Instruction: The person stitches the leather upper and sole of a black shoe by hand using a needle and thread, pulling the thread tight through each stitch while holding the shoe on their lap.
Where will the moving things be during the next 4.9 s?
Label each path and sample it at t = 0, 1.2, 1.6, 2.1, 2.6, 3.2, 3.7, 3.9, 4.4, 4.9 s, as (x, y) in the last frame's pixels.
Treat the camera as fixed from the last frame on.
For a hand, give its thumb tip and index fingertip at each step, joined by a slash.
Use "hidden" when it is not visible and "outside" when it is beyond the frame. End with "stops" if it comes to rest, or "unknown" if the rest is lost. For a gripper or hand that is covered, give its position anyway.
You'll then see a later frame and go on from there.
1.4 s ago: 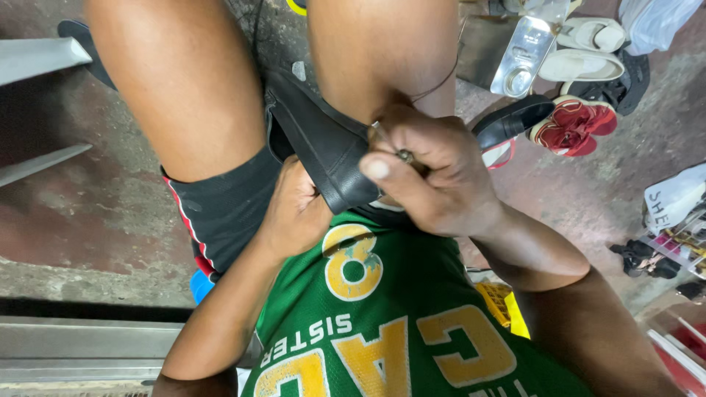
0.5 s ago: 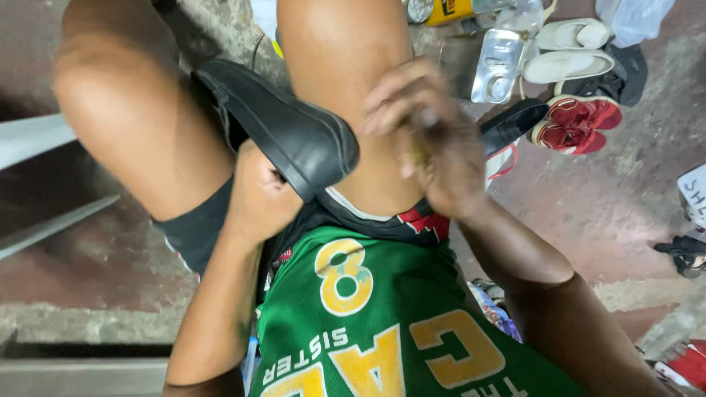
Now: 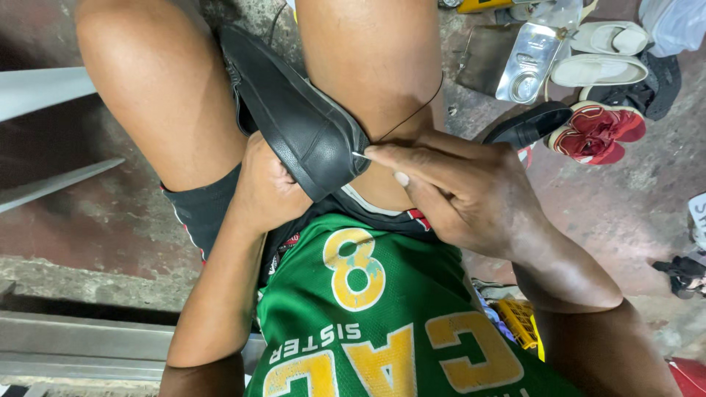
black leather loafer: (296, 116) (293, 108) (296, 110) (305, 102) (294, 106) (299, 118) (312, 126) (312, 126) (279, 110) (277, 111)
stitching awl with wooden handle: (399, 168) hidden (389, 145) (411, 133) (385, 143) (385, 145) (384, 147) (419, 127) hidden hidden
black thread: (419, 110) hidden hidden hidden hidden (439, 95) (399, 143) (383, 164) (368, 154) (374, 142)
left hand: (342, 166)/(329, 149) (336, 164)/(329, 139) (252, 166)/(254, 177) (344, 148)/(334, 134) (271, 130)/(294, 152) (325, 158)/(321, 172) (329, 165)/(333, 172) (321, 163)/(335, 157) (353, 199)/(326, 174) (346, 179)/(333, 170)
right hand: (400, 172)/(377, 151) (380, 164)/(361, 158) (393, 150)/(405, 145) (404, 143)/(409, 130) (388, 154)/(386, 138) (375, 162)/(363, 149) (374, 163)/(421, 148) (388, 150)/(448, 129) (383, 168)/(428, 151) (374, 175)/(417, 157)

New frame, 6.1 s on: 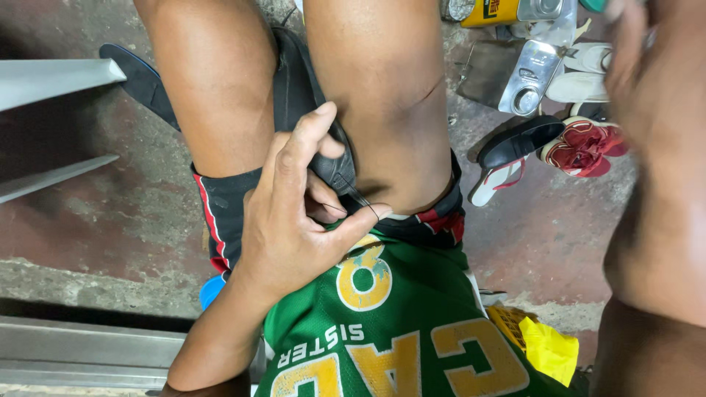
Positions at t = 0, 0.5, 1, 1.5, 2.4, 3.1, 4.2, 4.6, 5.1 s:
black leather loafer: (300, 101) (318, 121) (331, 131) (328, 124) (318, 134) (322, 152) (301, 84) (296, 96) (299, 109)
stitching awl with wooden handle: hidden (438, 166) (439, 164) (430, 156) (422, 155) (392, 160) (495, 112) (397, 172) (389, 171)
black thread: (366, 205) (393, 128) (439, 78) (435, 81) (423, 62) (430, 73) (466, 90) (437, 118) (437, 118)
left hand: (385, 212)/(325, 104) (264, 151)/(276, 145) (336, 178)/(306, 192) (258, 173)/(266, 154) (323, 169)/(328, 173) (353, 199)/(351, 195) (339, 175)/(341, 162) (339, 177)/(334, 153) (364, 193)/(334, 153)
right hand: (580, 80)/(565, 64) (416, 171)/(392, 126) (380, 197)/(388, 128) (377, 191)/(384, 130) (379, 207)/(386, 112) (349, 167)/(377, 174) (495, 111)/(464, 116) (407, 182)/(390, 161) (425, 196)/(400, 171)

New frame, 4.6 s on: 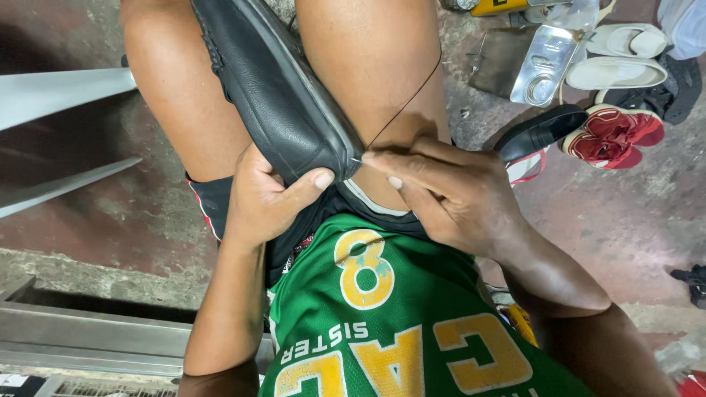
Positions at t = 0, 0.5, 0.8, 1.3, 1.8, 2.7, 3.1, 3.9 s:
black leather loafer: (281, 97) (284, 109) (286, 111) (286, 109) (297, 111) (291, 98) (298, 84) (294, 100)
stitching awl with wooden handle: (381, 165) (372, 166) (371, 171) (363, 167) (369, 156) (414, 122) (436, 125) (407, 143)
black thread: (406, 105) (406, 105) (406, 105) (406, 105) (431, 101) (309, 117) (237, 126) (365, 156)
left hand: (327, 174)/(322, 151) (354, 189)/(322, 151) (358, 195)/(331, 158) (357, 186)/(327, 148) (255, 177)/(267, 178) (299, 138)/(296, 140) (189, 150)/(186, 155) (279, 129)/(304, 130)
right hand: (392, 175)/(372, 155) (410, 189)/(382, 164) (397, 176)/(375, 165) (395, 178)/(376, 163) (377, 167)/(388, 159) (402, 126)/(407, 118) (414, 126)/(412, 122) (389, 149)/(384, 140)

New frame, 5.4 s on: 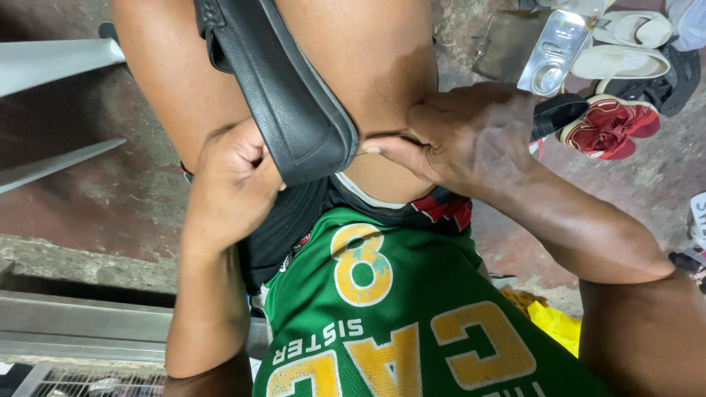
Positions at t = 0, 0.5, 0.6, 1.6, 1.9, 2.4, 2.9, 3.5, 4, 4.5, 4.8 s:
black leather loafer: (281, 90) (270, 85) (270, 85) (270, 85) (270, 85) (273, 75) (283, 64) (304, 77) (299, 82) (306, 86) (305, 87)
stitching awl with wooden handle: (397, 136) hidden hidden (427, 165) (425, 155) hidden hidden (409, 142) (389, 145) (445, 142) (415, 137)
black thread: (381, 138) (355, 151) (360, 156) (373, 160) (361, 176) (356, 198) (413, 104) (422, 93) (397, 89) (410, 125) (406, 130)
left hand: (297, 134)/(304, 142) (306, 177)/(288, 153) (345, 183)/(324, 161) (291, 165)/(306, 127) (353, 191)/(350, 134) (371, 205)/(303, 106) (335, 174)/(284, 106) (321, 133)/(310, 135) (189, 135)/(165, 162) (310, 142)/(296, 142) (322, 140)/(317, 136)
right hand: (375, 160)/(433, 148) (372, 176)/(414, 161) (367, 181)/(411, 163) (397, 163)/(388, 159) (377, 180)/(386, 177) (527, 41)/(530, 47) (387, 170)/(368, 136) (349, 179)/(363, 101) (332, 178)/(351, 118) (421, 191)/(420, 85) (377, 169)/(395, 110)

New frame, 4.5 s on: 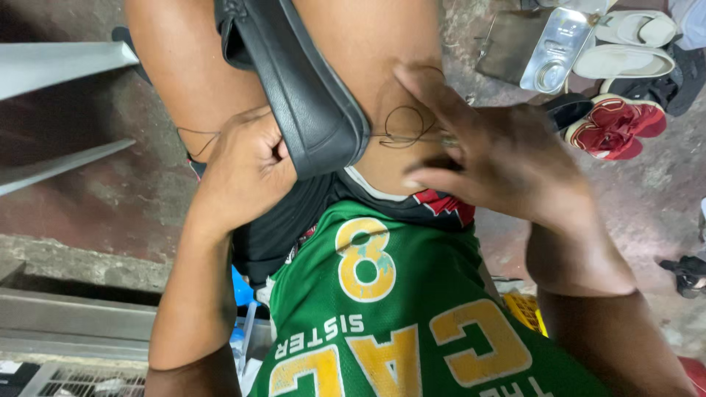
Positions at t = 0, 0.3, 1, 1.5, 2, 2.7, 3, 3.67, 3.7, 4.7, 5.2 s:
black leather loafer: (296, 88) (294, 89) (278, 90) (284, 87) (273, 85) (277, 80) (280, 82) (280, 86) (280, 86) (285, 92) (284, 90)
stitching awl with wooden handle: (439, 139) (407, 136) (445, 116) (432, 103) (359, 88) (390, 137) (402, 156) (388, 150) (388, 151) (375, 158) (371, 159)
black thread: (403, 124) (397, 129) (400, 139) (375, 129) (355, 84) (402, 126) hidden hidden hidden hidden (366, 136)
left hand: (303, 143)/(289, 143) (314, 141)/(309, 137) (252, 122)/(276, 111) (322, 143)/(318, 143) (331, 163)/(316, 166) (333, 170)/(311, 132) (335, 171)/(316, 136) (337, 175)/(320, 145) (338, 175)/(321, 145) (346, 190)/(318, 135) (343, 191)/(322, 146)
right hand: (416, 189)/(412, 83) (370, 169)/(385, 109) (448, 103)/(439, 135) (434, 93)/(430, 131) (323, 86)/(344, 114) (446, 121)/(413, 101) (395, 155)/(368, 134) (406, 148)/(375, 136) (407, 147)/(375, 136) (393, 151)/(367, 143) (387, 160)/(368, 152)

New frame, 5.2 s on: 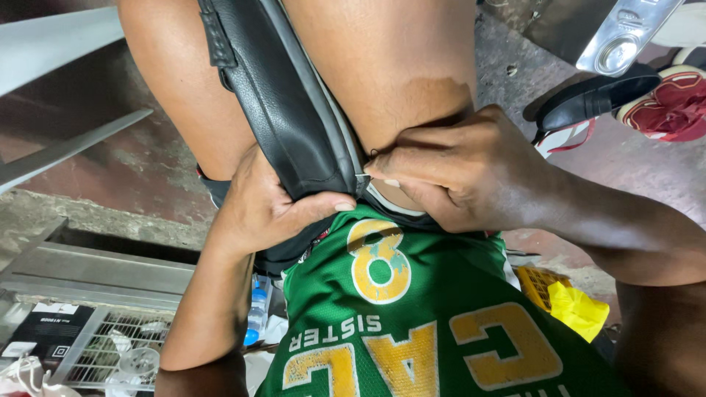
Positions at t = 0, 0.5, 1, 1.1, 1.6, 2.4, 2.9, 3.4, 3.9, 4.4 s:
black leather loafer: (285, 101) (296, 102) (288, 113) (291, 106) (292, 99) (286, 106) (282, 110) (280, 113) (258, 100) (258, 100)
stitching awl with wooden handle: (381, 176) (425, 165) (420, 146) (423, 146) (400, 161) (372, 162) (368, 164) (408, 140) (431, 153) (395, 179)
black thread: (375, 151) hidden hidden hidden hidden hidden hidden (384, 147) (366, 156) (380, 169)
left hand: (351, 207)/(328, 157) (311, 174)/(293, 163) (294, 165)/(298, 135) (302, 167)/(299, 147) (265, 142)/(287, 142) (310, 161)/(310, 170) (309, 172)/(312, 178) (298, 157)/(306, 156) (337, 201)/(315, 183) (241, 146)/(223, 139)
right hand: (398, 177)/(376, 170) (383, 163)/(390, 159) (383, 162)/(389, 151) (386, 163)/(389, 152) (393, 165)/(383, 153) (395, 174)/(374, 163) (378, 173)/(395, 162) (386, 163)/(451, 150) (394, 162)/(438, 159) (347, 203)/(348, 133)

